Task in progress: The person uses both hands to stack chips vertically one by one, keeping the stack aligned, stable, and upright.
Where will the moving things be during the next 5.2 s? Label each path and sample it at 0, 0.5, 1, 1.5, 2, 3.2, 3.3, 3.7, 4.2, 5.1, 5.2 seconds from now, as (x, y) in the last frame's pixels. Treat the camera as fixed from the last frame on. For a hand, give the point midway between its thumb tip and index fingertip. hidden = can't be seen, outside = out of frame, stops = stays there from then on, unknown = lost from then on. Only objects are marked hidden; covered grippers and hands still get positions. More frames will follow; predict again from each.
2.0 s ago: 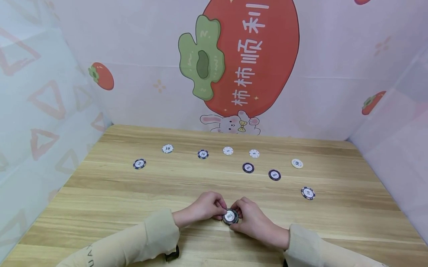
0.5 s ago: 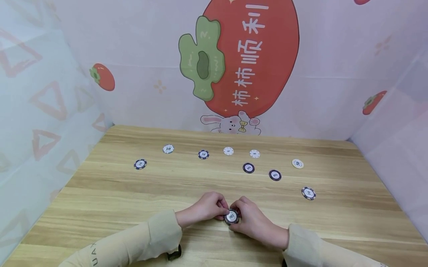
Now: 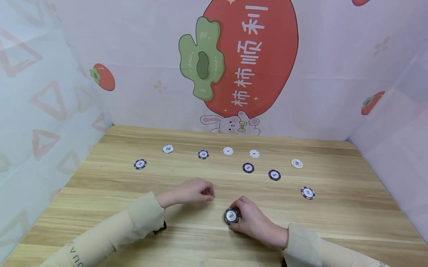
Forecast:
blue 10 poker chip: (140, 164) (140, 164) (141, 163) (142, 163) (142, 162) (141, 163) (141, 164) (142, 166) (151, 173) (170, 185) (171, 186)
left hand: (210, 200) (184, 184) (165, 166) (151, 160) (143, 161) (139, 164) (138, 164) (139, 164) (150, 170) (169, 181) (170, 182)

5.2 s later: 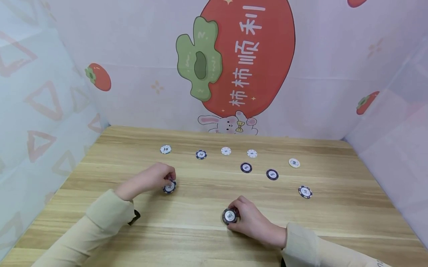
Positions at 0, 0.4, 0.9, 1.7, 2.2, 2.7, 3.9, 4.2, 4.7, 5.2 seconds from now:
blue 10 poker chip: (169, 187) (177, 190) (185, 192) (194, 196) (202, 199) (208, 201) (220, 208) (222, 209) (224, 210) (227, 214)
left hand: (168, 182) (174, 187) (180, 189) (189, 193) (197, 196) (203, 197) (215, 204) (217, 205) (218, 207) (221, 211)

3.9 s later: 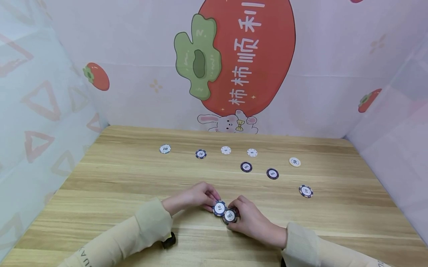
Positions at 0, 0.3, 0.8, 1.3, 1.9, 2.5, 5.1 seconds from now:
blue 10 poker chip: (219, 208) (222, 209) (224, 211) (227, 214) stops
left hand: (215, 204) (217, 205) (218, 207) (221, 211) (223, 213) (221, 207) (202, 157)

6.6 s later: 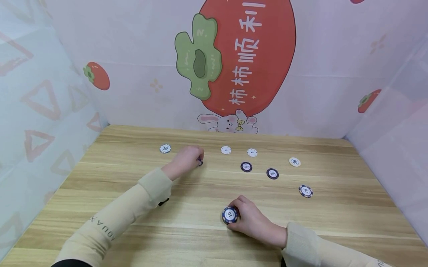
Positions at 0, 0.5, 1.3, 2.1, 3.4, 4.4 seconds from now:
blue 10 poker chip: (199, 162) (204, 174) (210, 190) (219, 200) (228, 211) (230, 214)
left hand: (197, 162) (203, 173) (211, 188) (216, 196) (224, 207) (225, 210)

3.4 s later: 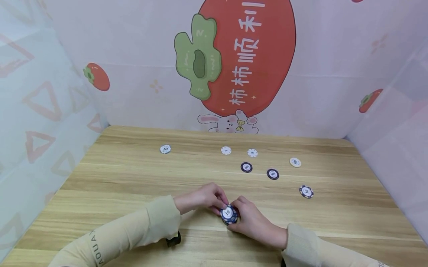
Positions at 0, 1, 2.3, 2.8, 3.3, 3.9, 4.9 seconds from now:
left hand: (224, 208) (225, 210) (206, 182) (192, 164) (185, 151) (177, 148) (168, 151)

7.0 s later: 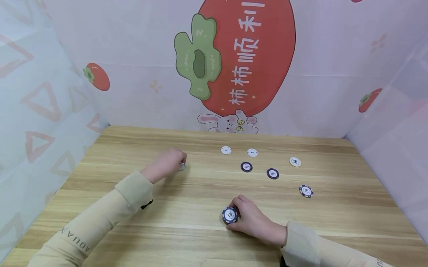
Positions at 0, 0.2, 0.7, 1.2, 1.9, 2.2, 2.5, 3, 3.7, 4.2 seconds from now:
white 10 poker chip: (181, 166) (185, 169) (193, 176) (200, 186) (208, 198) (212, 201) (215, 203) (220, 207) (225, 212) (228, 214)
left hand: (177, 165) (180, 168) (188, 176) (197, 187) (207, 198) (210, 199) (213, 201) (215, 205) (220, 209) (222, 211)

